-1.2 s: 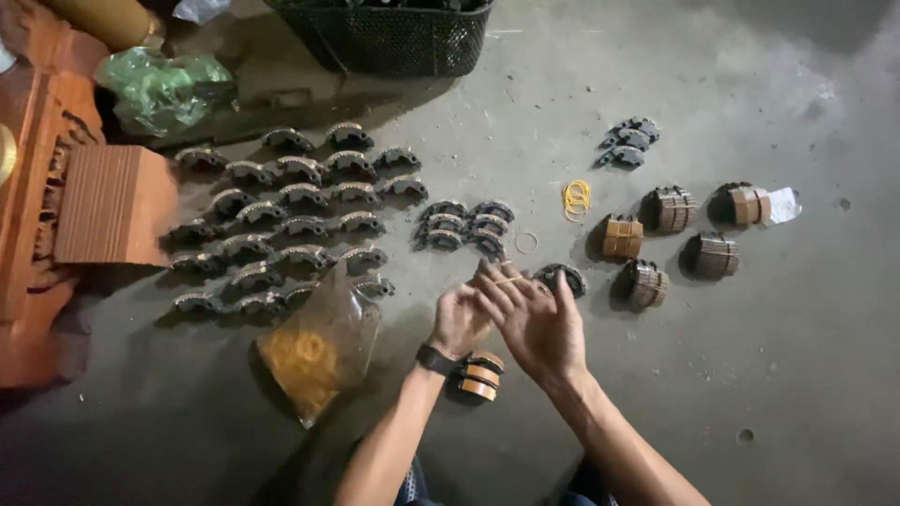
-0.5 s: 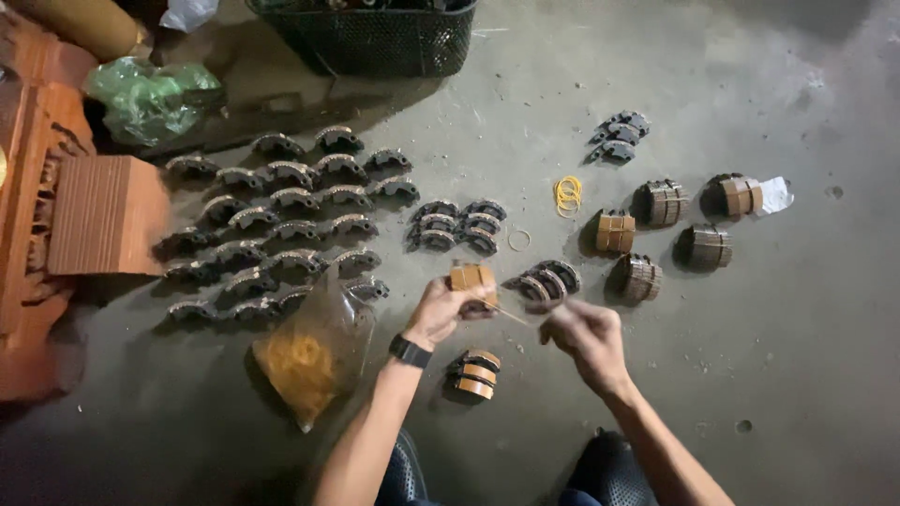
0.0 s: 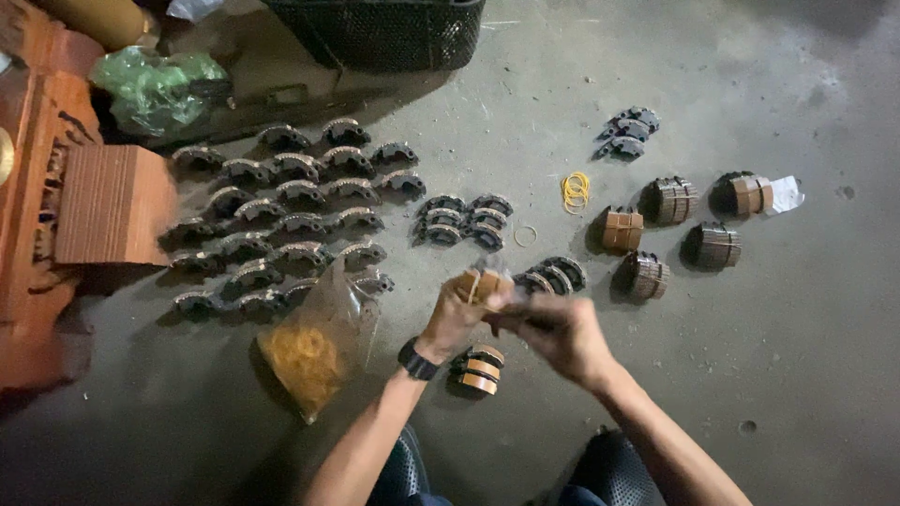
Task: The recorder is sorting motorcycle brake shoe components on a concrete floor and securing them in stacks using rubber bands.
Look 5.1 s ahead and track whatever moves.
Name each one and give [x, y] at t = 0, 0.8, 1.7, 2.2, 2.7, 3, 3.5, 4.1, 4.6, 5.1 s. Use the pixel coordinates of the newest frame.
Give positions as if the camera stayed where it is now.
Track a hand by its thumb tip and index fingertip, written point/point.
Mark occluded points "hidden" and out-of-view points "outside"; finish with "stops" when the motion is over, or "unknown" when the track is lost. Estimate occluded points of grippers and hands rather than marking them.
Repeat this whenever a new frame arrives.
tan brake shoe stack: [481, 287] [497, 265] [475, 293] [475, 313] stops
tan brake shoe stack: [627, 132] [627, 132] [627, 132] [627, 132] [626, 122] [624, 128] [617, 139] [463, 277] [464, 288] [471, 248]
yellow rubber band: [475, 287] [501, 265] hidden hidden hidden hidden hidden hidden hidden hidden
left hand: [504, 291]/[504, 279] [485, 261]/[501, 258] [485, 289]/[479, 307] [522, 248]/[517, 254] [531, 250]/[529, 261] [524, 248]/[526, 254] [502, 261]/[504, 269] [471, 278]/[479, 283] [472, 291]/[475, 282] [470, 266]/[483, 266]
right hand: [507, 333]/[504, 313] [498, 289]/[503, 256] [475, 312]/[493, 277] [606, 183]/[612, 166] [621, 165]/[628, 148] [626, 159]/[631, 143] [615, 159]/[623, 158] [482, 298]/[492, 270] [513, 265]/[512, 254] [581, 201]/[577, 199]

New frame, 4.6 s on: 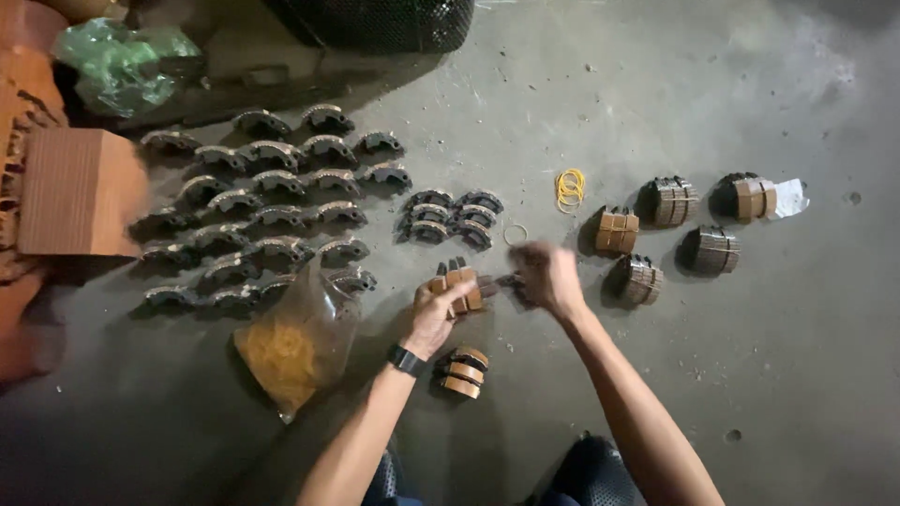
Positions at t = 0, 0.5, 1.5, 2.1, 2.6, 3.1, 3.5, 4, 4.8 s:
tan brake shoe stack: [457, 290] [465, 255] [479, 283] [455, 312] [463, 268] [484, 273] [448, 267] [458, 288] [618, 279]
thin pale rubber band: [516, 235] [513, 250] [504, 290] [500, 297] hidden hidden hidden hidden hidden
yellow rubber band: hidden hidden hidden hidden hidden [492, 275] [488, 304] [448, 285] hidden
left hand: [466, 288]/[469, 278] [464, 264]/[478, 264] [476, 280]/[475, 291] [472, 311]/[489, 300] [469, 246]/[474, 247] [486, 284]/[489, 265] [454, 263]/[462, 253] [460, 283]/[466, 282] [551, 300]/[558, 300]
right hand: [509, 262]/[508, 250] [581, 196]/[576, 194] [507, 287]/[504, 266] [509, 305]/[512, 293] [463, 299]/[453, 296] [545, 270]/[484, 258] [543, 294]/[519, 291] [458, 336]/[450, 304] [597, 292]/[617, 255]

